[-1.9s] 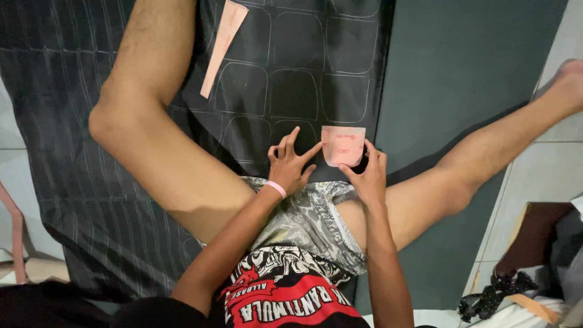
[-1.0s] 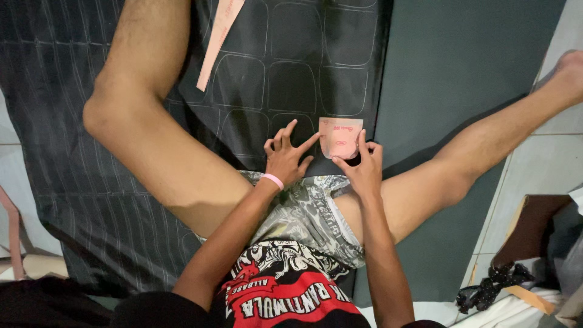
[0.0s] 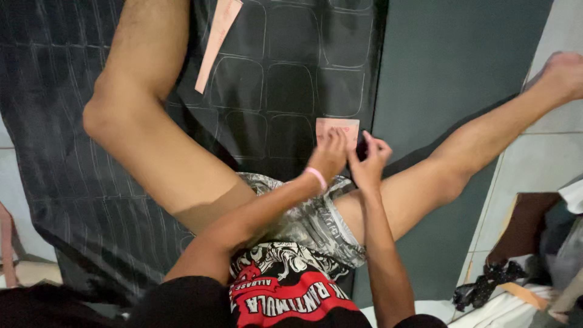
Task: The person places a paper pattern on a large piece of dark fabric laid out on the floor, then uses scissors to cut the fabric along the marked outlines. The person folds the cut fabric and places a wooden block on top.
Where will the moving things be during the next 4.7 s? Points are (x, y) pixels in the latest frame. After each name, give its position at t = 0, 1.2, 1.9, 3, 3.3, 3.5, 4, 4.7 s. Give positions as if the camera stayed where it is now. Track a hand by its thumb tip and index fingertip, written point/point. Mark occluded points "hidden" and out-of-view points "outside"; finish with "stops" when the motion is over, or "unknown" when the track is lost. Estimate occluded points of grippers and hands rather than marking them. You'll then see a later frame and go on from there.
long tapered pink paper pattern: (217, 42) (217, 42) (217, 42) (217, 42) (217, 42) (217, 42) (217, 42) (213, 31)
thin marking pen: hidden hidden (354, 157) hidden hidden outside hidden hidden
left hand: (336, 154)/(340, 135) (327, 150)/(346, 136) (333, 143)/(338, 137) (270, 54)/(263, 40) (272, 61)/(261, 44) (271, 60)/(260, 44) (270, 58)/(260, 43) (224, 43)/(199, 29)
right hand: (349, 147)/(369, 132) (333, 126)/(326, 114) (359, 169)/(355, 154) (410, 16)/outside outside outside (358, 66)/(349, 46) (336, 150)/(353, 116)

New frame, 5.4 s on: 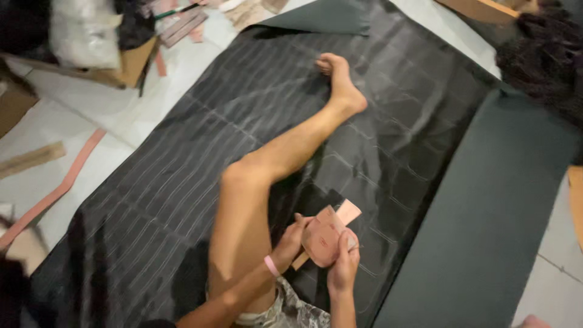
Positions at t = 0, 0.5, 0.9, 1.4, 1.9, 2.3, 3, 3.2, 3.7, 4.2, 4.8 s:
pink rounded paper pattern: (327, 237) (160, 122) (102, 115) (102, 115) (102, 115) (102, 115) (102, 115) hidden hidden hidden hidden
long tapered pink paper pattern: (328, 233) (151, 121) (94, 119) (94, 119) (94, 119) (94, 119) hidden hidden hidden hidden hidden
thin marking pen: hidden hidden hidden (121, 186) (128, 184) (104, 131) hidden hidden hidden hidden hidden
left hand: (303, 217)/(321, 220) (137, 131)/(140, 124) (180, 199)/(153, 186) (187, 202)/(164, 192) (191, 205)/(172, 193) (187, 202)/(163, 187) (175, 196)/(154, 175) (326, 255)/(343, 232) outside outside outside
right hand: (349, 234)/(342, 227) (293, 185)/(300, 173) (239, 155)/(239, 142) (125, 173)/(131, 156) (137, 182)/(141, 178) (137, 160)/(132, 146) outside outside outside outside outside

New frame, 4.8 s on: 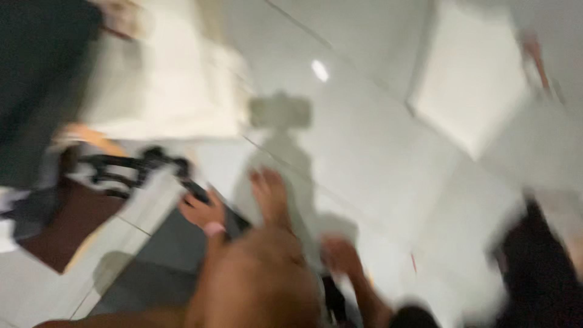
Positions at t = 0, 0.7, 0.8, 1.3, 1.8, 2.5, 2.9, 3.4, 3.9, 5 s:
scissors with red and yellow handles: hidden hidden hidden hidden hidden outside (299, 295) (334, 215) (331, 237) (340, 241)
large dark fabric with marked outlines: (155, 278) (155, 278) (155, 278) (155, 278) (155, 278) (155, 278) (155, 278) (155, 278) outside outside
narrow orange paper strip: (366, 296) (366, 296) (366, 296) (366, 296) (359, 296) (349, 297) (408, 286) (439, 302) stops
left hand: (206, 182)/(182, 184) (232, 185)/(211, 188) (231, 184)/(211, 187) (201, 183)/(187, 189) outside (334, 267)/(339, 283) (395, 271)/(408, 271) (337, 274)/(339, 277) (327, 270)/(325, 273) (334, 274)/(332, 276)
right hand: (317, 252)/(316, 236) (142, 45)/(135, 44) (127, 57)/(122, 56) unknown

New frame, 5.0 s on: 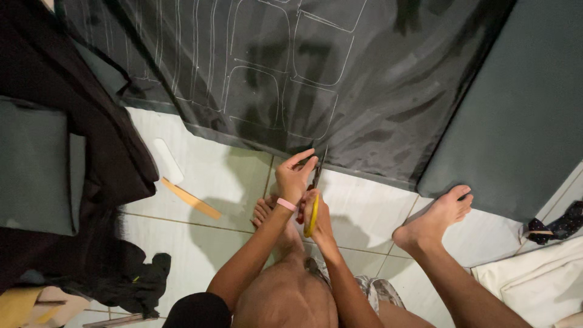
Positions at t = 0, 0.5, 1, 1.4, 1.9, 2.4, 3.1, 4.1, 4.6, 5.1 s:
scissors with red and yellow handles: (315, 190) (314, 191) (319, 186) (322, 179) (325, 169) (332, 151) hidden hidden hidden (470, 109)
large dark fabric with marked outlines: (319, 41) (319, 42) (320, 43) (322, 43) (321, 43) outside outside outside outside outside
left hand: (315, 159)/(312, 150) (316, 160)/(313, 149) (317, 161)/(314, 149) (318, 162)/(315, 151) (316, 164)/(314, 152) (314, 162)/(314, 151) (166, 73)/(139, 82) (324, 79)/(321, 54) (129, 137)/(68, 167) (277, 82)/(263, 58)
right hand: (314, 189)/(303, 201) (314, 192)/(303, 208) (314, 188)/(310, 200) (320, 178)/(311, 193) (324, 167)/(312, 185) (326, 157)/(317, 172) (428, 199)/(398, 207) unknown

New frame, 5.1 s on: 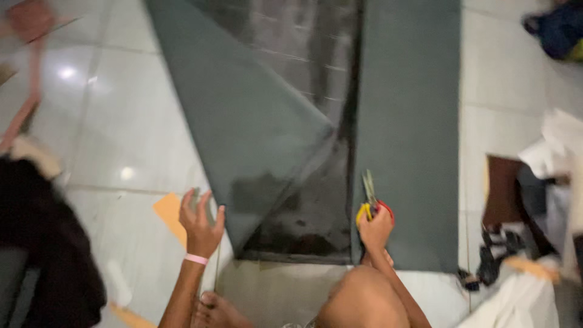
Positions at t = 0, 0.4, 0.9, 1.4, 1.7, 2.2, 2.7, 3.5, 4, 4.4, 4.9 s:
scissors with red and yellow handles: (373, 204) (361, 208) (358, 191) (353, 203) (380, 202) (420, 239) (382, 151) (319, 197) (292, 276) (283, 283) (275, 257)
large dark fabric with marked outlines: (314, 87) (314, 87) (314, 87) (314, 87) (314, 87) (314, 87) (309, 79) (256, 141) (253, 158) (250, 162) (247, 159)
left hand: (220, 209)/(206, 195) (300, 229)/(302, 210) (377, 201)/(346, 185) (361, 185)/(353, 181) (380, 193)/(362, 181) (282, 164)/(279, 147) (323, 140)/(342, 115) (43, 236)/(26, 214) (240, 264)/(216, 256) (237, 250)/(203, 250) (231, 254)/(213, 246)
right hand: (364, 207)/(378, 203) (359, 211)/(362, 204) (336, 217)/(338, 202) (389, 212)/(379, 204) (373, 216)/(366, 207) (413, 244)/(403, 232) (363, 164)/(363, 162) (299, 208)/(301, 206) (296, 275)/(279, 286) (278, 286)/(275, 297) (270, 262)/(270, 280)

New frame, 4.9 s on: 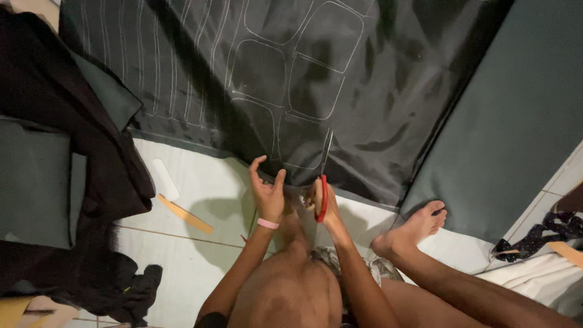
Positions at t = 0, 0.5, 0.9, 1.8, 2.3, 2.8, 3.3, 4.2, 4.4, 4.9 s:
scissors with red and yellow handles: (323, 177) (322, 180) (328, 167) (335, 143) (343, 117) (351, 92) (358, 73) (373, 44) (375, 39) (383, 17)
large dark fabric with marked outlines: (319, 55) (319, 58) (316, 60) (316, 59) (319, 46) (320, 36) (325, 27) (326, 20) stops
left hand: (283, 171)/(265, 158) (280, 172)/(271, 172) (280, 174)/(272, 174) (278, 173)/(270, 173) stops
right hand: (318, 182)/(312, 197) (315, 181)/(310, 197) (321, 167)/(316, 184) (330, 139)/(323, 160) (337, 112)/(330, 136) (347, 88)/(336, 116) (356, 68)/(345, 99) (370, 34)/(356, 67) (373, 28)/(360, 61) (386, 5)/(368, 31)

